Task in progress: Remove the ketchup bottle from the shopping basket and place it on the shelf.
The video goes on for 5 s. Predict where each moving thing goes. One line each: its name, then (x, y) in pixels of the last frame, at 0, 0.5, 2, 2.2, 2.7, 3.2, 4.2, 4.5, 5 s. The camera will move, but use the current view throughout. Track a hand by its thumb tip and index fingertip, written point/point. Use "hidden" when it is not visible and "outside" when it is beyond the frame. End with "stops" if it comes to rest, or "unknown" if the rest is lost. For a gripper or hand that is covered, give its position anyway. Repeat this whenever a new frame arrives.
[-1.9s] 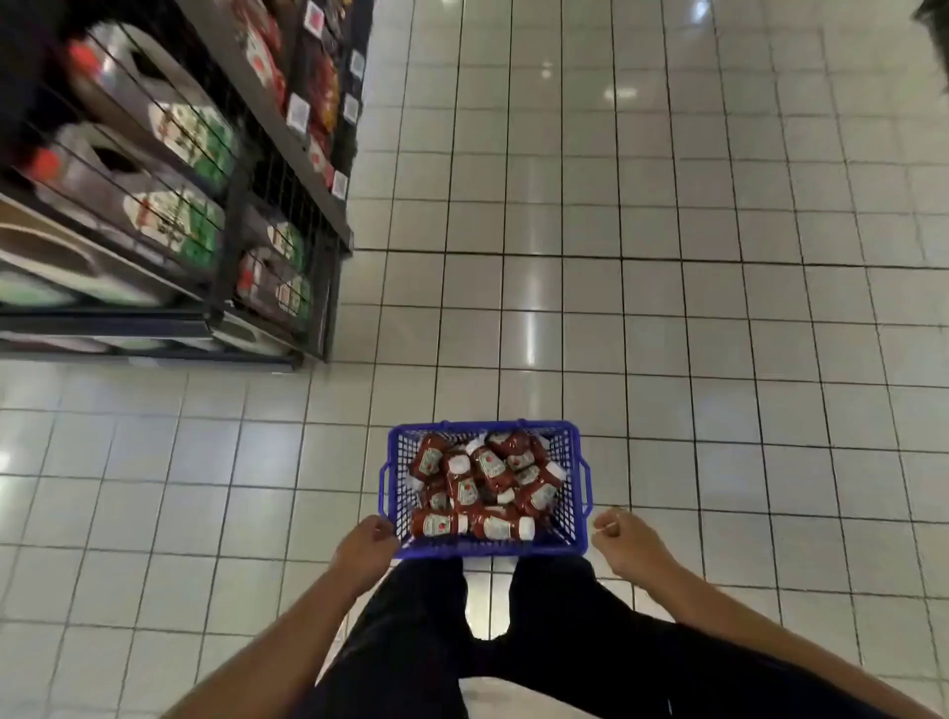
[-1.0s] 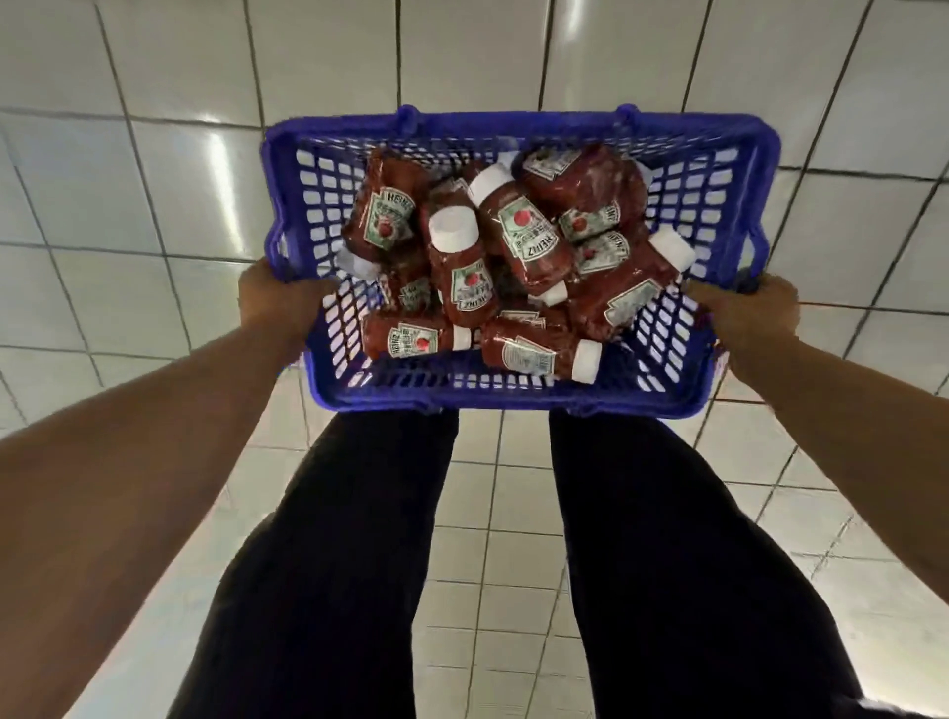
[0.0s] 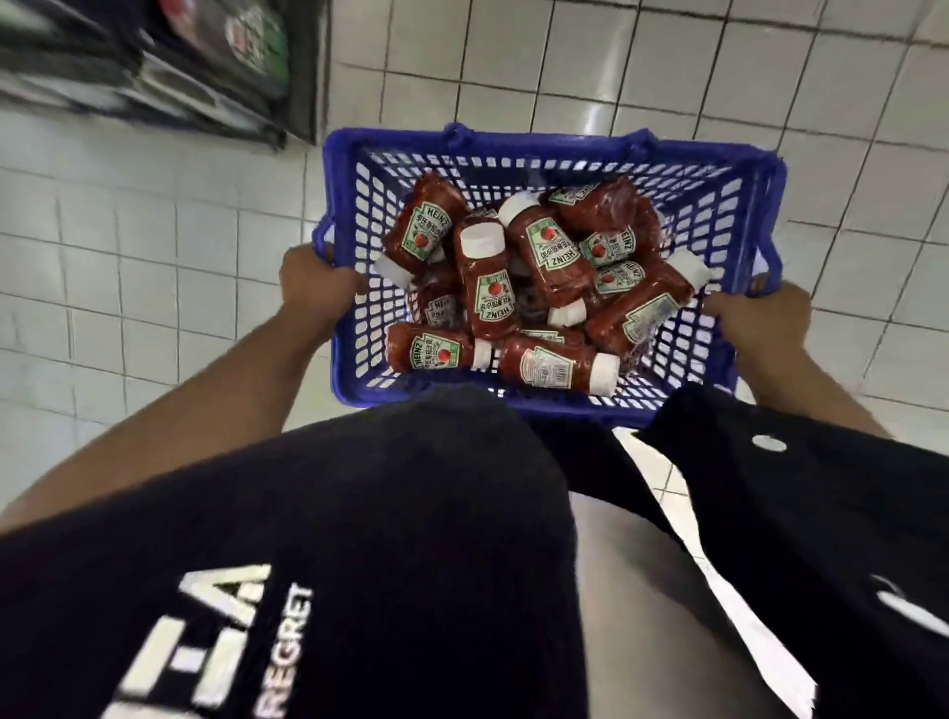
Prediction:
blue plastic shopping basket: (546, 276) (582, 60) outside hidden hidden outside outside outside outside
left hand: (366, 291)/(358, 268) (352, 76)/(347, 58) outside outside outside outside outside outside outside
right hand: (705, 305)/(723, 305) (795, 101)/(825, 103) unknown

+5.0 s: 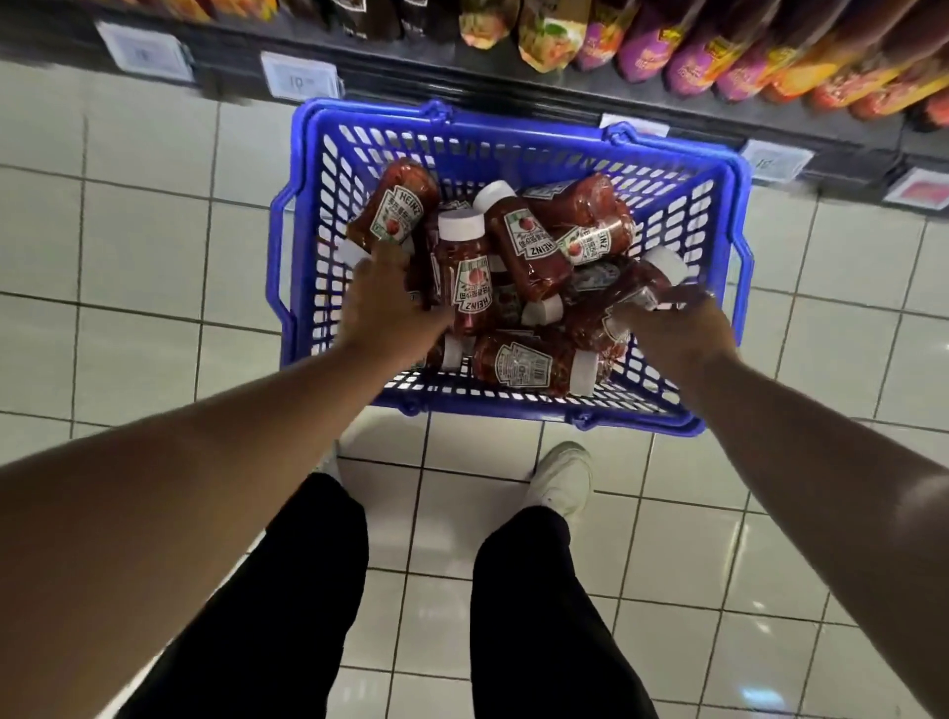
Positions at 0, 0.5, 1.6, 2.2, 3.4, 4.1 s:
left hand: (451, 310)/(413, 263) (495, 289)/(450, 256) unknown
right hand: (617, 299)/(648, 300) (575, 294)/(617, 302) unknown

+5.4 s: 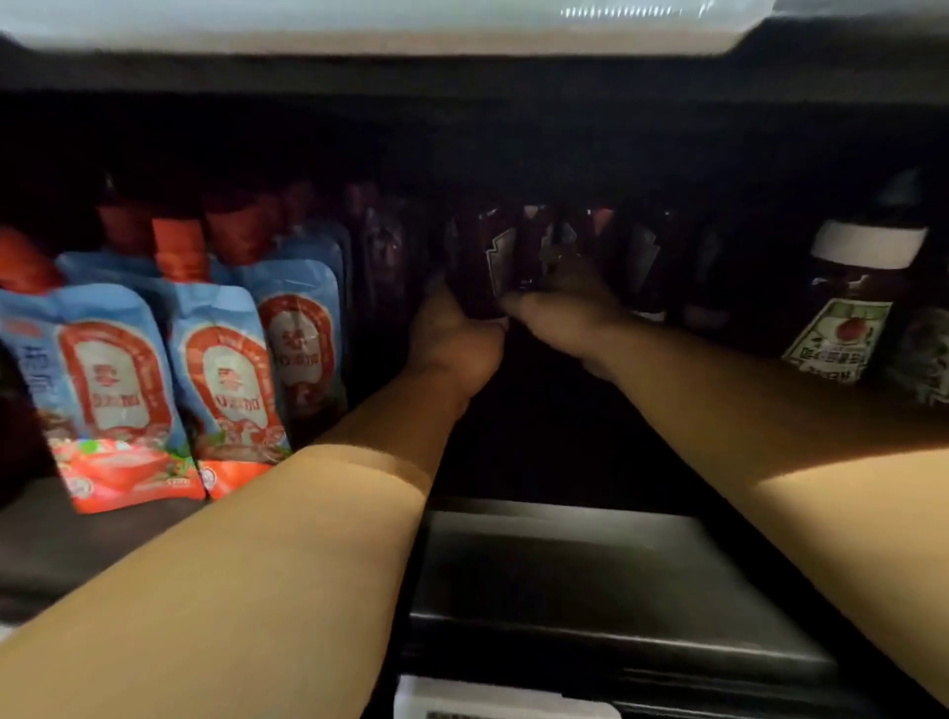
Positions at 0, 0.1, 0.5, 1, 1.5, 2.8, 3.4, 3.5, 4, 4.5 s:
Heinz ketchup bottle with white cap: (483, 259) (489, 254) (485, 255) (479, 260) (471, 258) (462, 255) (469, 252) (471, 253) (470, 278) (470, 300)
Heinz ketchup bottle with white cap: (535, 249) (535, 249) (535, 249) (535, 249) (535, 249) (535, 249) (520, 261) (524, 263) (537, 276) (546, 261)
Heinz ketchup bottle with white cap: (590, 249) (590, 249) (590, 249) (590, 249) (590, 249) (580, 266) (585, 264) (585, 264) (587, 264) (609, 261)
left hand: (509, 318)/(478, 266) (504, 321)/(490, 273) (469, 327)/(476, 288) (490, 306)/(454, 268) (482, 295)/(436, 266) (483, 292)/(430, 247) (496, 265)/(432, 193) (497, 270)/(435, 190) (572, 247)/(536, 165) (517, 247)/(512, 207)
right hand: (484, 296)/(501, 258) (474, 292)/(501, 249) (471, 305)/(493, 268) (485, 306)/(503, 270) (584, 276)/(603, 249) (582, 237)/(569, 155) (531, 248)/(497, 192) (535, 246)/(500, 189) (580, 256)/(570, 197) (613, 234)/(589, 165)

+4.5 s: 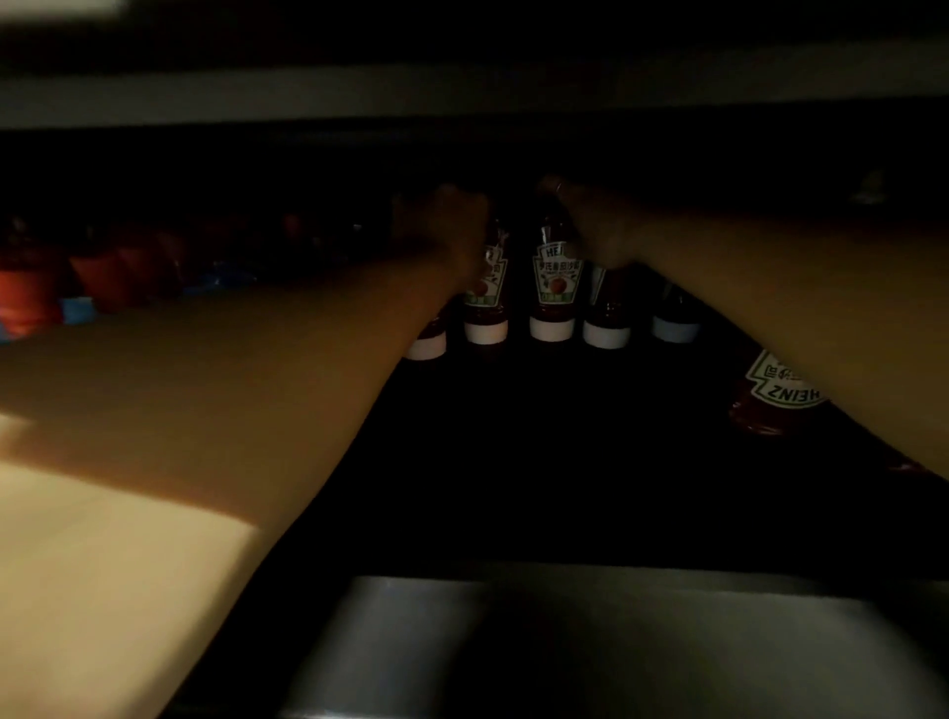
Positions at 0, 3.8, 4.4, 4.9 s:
Heinz ketchup bottle with white cap: (783, 385) (796, 333) (785, 322) (693, 319)
Heinz ketchup bottle with white cap: hidden outside (934, 339) (820, 331)
Heinz ketchup bottle with white cap: (427, 323) (409, 293) stops
Heinz ketchup bottle with white cap: (608, 292) (641, 289) stops
left hand: (472, 267)/(466, 225) (803, 404)/(751, 319) (785, 414)/(754, 313) (690, 418)/(683, 325)
right hand: (570, 248)/(542, 179) (807, 461)/(904, 316) (825, 405)/outside (737, 420)/(812, 338)

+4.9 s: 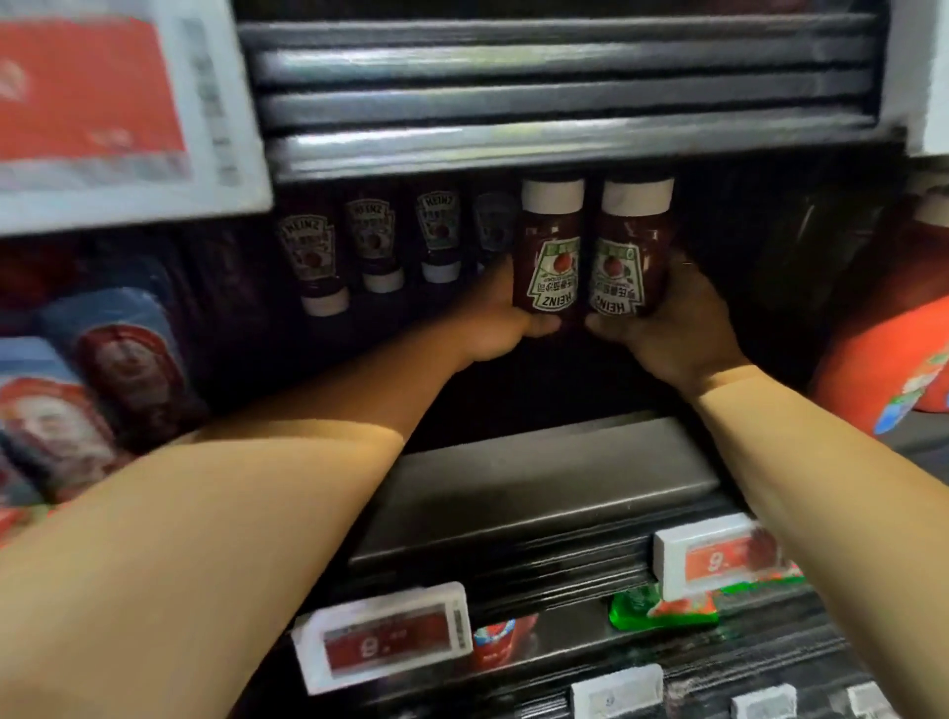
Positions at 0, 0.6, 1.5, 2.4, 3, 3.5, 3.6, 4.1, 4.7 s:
Heinz ketchup bottle with white cap: (550, 252) (373, 254) (350, 227) (393, 273) (394, 251) (389, 250) (391, 250) (382, 252) (377, 245)
Heinz ketchup bottle with white cap: (629, 252) (470, 228) (483, 210) (472, 262) (475, 246) (474, 245) (463, 244) (456, 262) (456, 262)
Heinz ketchup bottle with white cap: (311, 255) (311, 255) (311, 255) (311, 255) (311, 255) (311, 255) (311, 255) (300, 238) (309, 243)
left hand: (555, 329)/(544, 257) (403, 325)/(381, 267) (348, 219)/(302, 156) (416, 233)/(380, 183) (417, 219)/(404, 165) (410, 256)/(375, 168) (416, 253)/(371, 170) (313, 219)/(251, 183) (329, 279)/(294, 249)
right hand: (586, 325)/(631, 257) (429, 290)/(455, 251) (502, 185)/(530, 137) (416, 220)/(450, 167) (432, 220)/(460, 170) (446, 274)/(489, 170) (439, 270)/(483, 184) (368, 236)/(377, 137) (378, 240)/(349, 162)

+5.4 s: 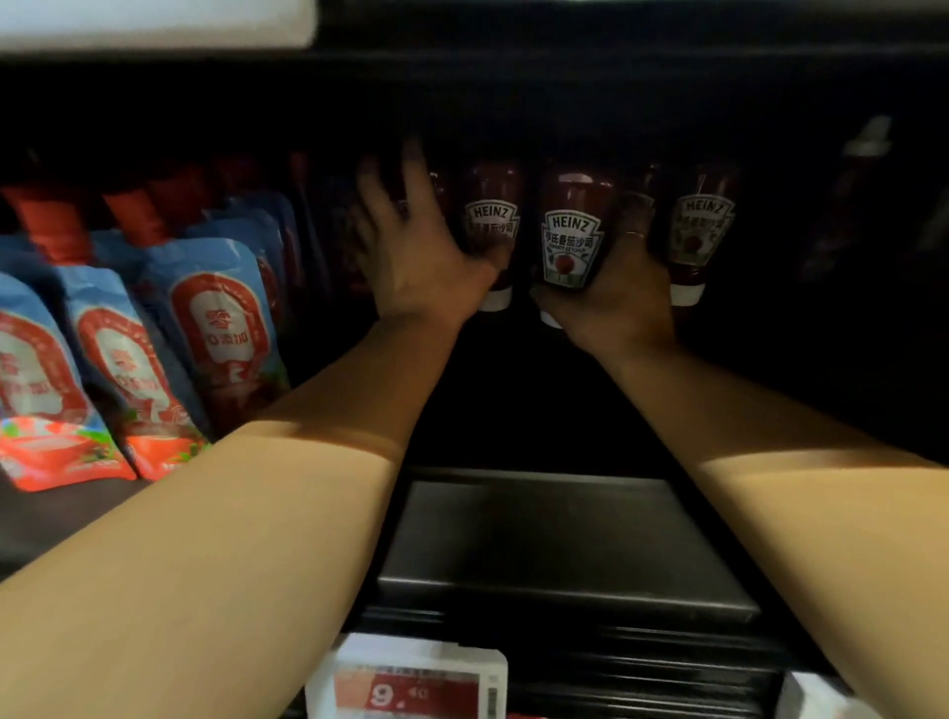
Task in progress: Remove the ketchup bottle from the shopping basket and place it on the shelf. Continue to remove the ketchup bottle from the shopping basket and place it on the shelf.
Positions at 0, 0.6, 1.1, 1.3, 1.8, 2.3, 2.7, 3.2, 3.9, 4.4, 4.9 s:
Heinz ketchup bottle with white cap: (571, 242) (564, 236) (548, 235) (545, 236) (545, 246) (545, 246) (545, 246) hidden hidden hidden hidden
left hand: (505, 247)/(402, 140) (501, 261)/(372, 217) (484, 254)/(365, 218) (483, 251)/(368, 219) (460, 262)/(373, 219) (434, 347)/(441, 325) (404, 507)/(411, 459) outside outside outside outside
right hand: (537, 285)/(616, 209) (539, 278)/(585, 249) (540, 285)/(565, 249) (541, 284)/(561, 247) (565, 291)/(580, 266) (684, 385)/(717, 362) outside outside outside outside outside

